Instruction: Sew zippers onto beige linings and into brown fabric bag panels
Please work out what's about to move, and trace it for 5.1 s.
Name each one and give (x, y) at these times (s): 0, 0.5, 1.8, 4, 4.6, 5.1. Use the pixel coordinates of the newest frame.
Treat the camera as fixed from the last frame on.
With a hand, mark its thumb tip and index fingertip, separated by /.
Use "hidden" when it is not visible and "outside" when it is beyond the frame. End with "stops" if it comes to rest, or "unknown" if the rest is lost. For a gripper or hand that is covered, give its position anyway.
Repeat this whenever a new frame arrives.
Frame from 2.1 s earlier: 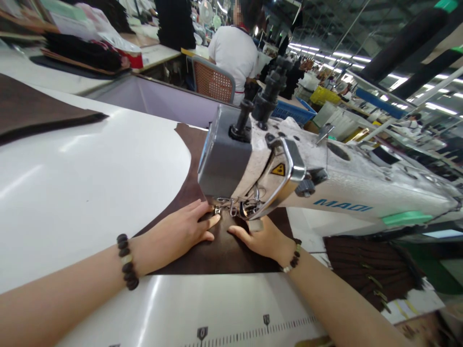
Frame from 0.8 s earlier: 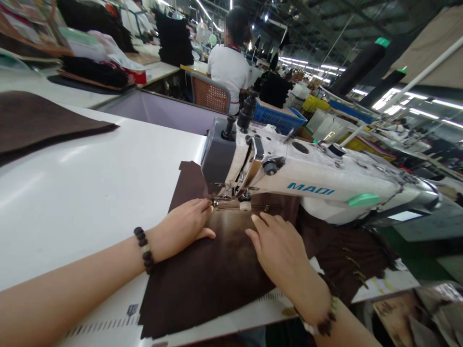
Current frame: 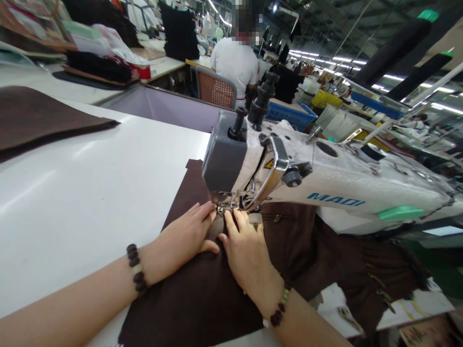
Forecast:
beige lining piece: hidden hidden hidden outside hidden (258, 269)
right hand: (221, 233)/(223, 212) (220, 231)/(224, 210) (221, 228)/(224, 209) outside outside (273, 319)/(262, 314)

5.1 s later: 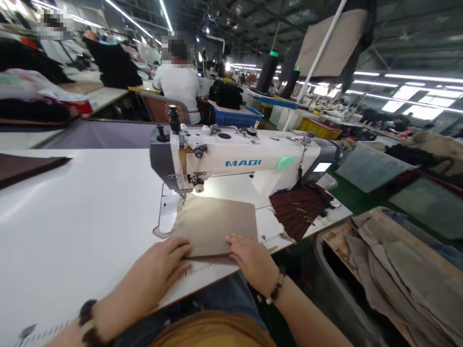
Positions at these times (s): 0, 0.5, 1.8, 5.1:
beige lining piece: (216, 227) (214, 227) (212, 239) (213, 229)
left hand: (189, 266)/(192, 251) (173, 240)/(168, 250) (179, 217)/(181, 207) (170, 270)/(182, 265)
right hand: (232, 254)/(226, 255) (233, 243)/(240, 253) (186, 227)/(183, 208) (196, 250)/(188, 251)

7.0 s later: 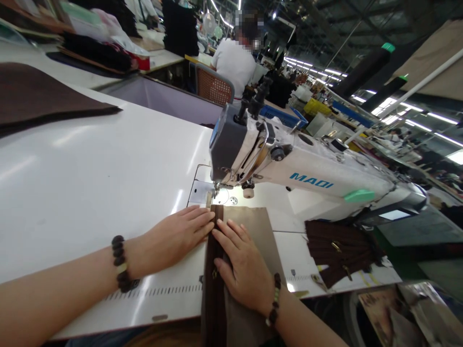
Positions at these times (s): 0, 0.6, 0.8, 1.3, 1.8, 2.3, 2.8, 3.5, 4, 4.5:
beige lining piece: (246, 268) (244, 260) (243, 256) (243, 256) (245, 253) (245, 255) (242, 254) (245, 254) (248, 245) (240, 219)
brown zipper: (215, 272) (217, 260) (216, 254) (216, 253) (219, 251) (218, 251) (217, 252) (217, 253) (221, 253) (218, 234)
brown fabric panel with slot: (40, 93) (40, 93) (40, 93) (40, 93) (40, 93) (40, 93) (40, 93) (40, 93) (40, 93) outside
left hand: (209, 235)/(214, 230) (212, 229)/(219, 213) (211, 225)/(218, 209) (211, 223)/(218, 208) (201, 318)/(208, 316) (206, 326)/(217, 324) (204, 327)/(218, 318) (207, 329)/(215, 328) (164, 297)/(169, 291) outside
right hand: (218, 261)/(211, 232) (220, 242)/(214, 217) (220, 237)/(214, 212) (218, 236)/(214, 212) (219, 229)/(215, 212) (220, 224)/(214, 207) (220, 224)/(215, 207) (218, 232)/(215, 208) (221, 229)/(214, 211) (219, 229)/(216, 212)

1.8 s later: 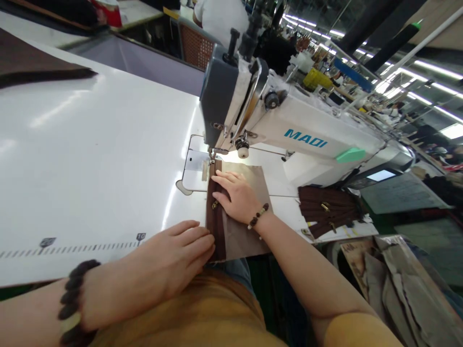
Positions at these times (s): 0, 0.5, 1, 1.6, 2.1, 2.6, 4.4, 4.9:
beige lining piece: (240, 210) (240, 211) (237, 211) (240, 210) (243, 205) (235, 184) hidden (241, 214)
brown zipper: (216, 209) (215, 209) (214, 210) (214, 211) (218, 213) (215, 198) hidden (216, 212)
brown fabric panel with slot: (29, 60) (29, 60) (29, 60) (29, 60) (29, 60) hidden (83, 160) (95, 160)
left hand: (202, 257)/(209, 257) (208, 261)/(217, 262) (206, 264)/(218, 258) (209, 264)/(215, 265) (167, 241)/(171, 238) outside (166, 186)/(166, 179) unknown

